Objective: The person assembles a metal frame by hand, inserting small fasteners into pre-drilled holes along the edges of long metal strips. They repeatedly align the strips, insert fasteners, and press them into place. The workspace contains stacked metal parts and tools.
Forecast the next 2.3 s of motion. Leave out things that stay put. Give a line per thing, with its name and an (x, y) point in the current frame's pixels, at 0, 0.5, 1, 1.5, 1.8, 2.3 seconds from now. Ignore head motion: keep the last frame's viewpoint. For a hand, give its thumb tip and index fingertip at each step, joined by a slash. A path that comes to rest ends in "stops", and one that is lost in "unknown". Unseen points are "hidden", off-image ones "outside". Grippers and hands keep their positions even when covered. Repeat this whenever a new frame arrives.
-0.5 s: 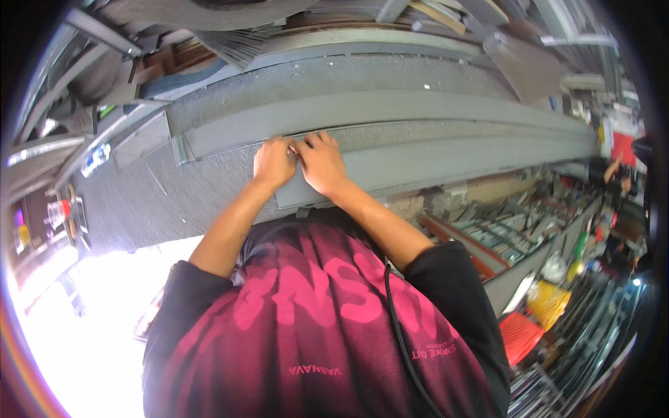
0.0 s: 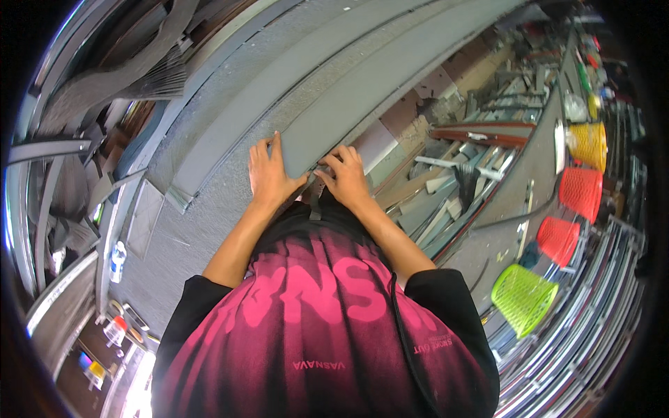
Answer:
small metal blade tool: (321, 167) (318, 160) (348, 147) (433, 75) (464, 54) (473, 39)
left hand: (305, 177)/(277, 134) (306, 167)/(278, 133) (306, 165)/(274, 129) (382, 94)/(368, 59) (406, 77)/(394, 44) (456, 45)/(449, 15)
right hand: (320, 172)/(325, 163) (317, 162)/(320, 157) (343, 155)/(348, 150) (430, 74)/(432, 72) (459, 53)/(462, 52) (467, 36)/(470, 37)

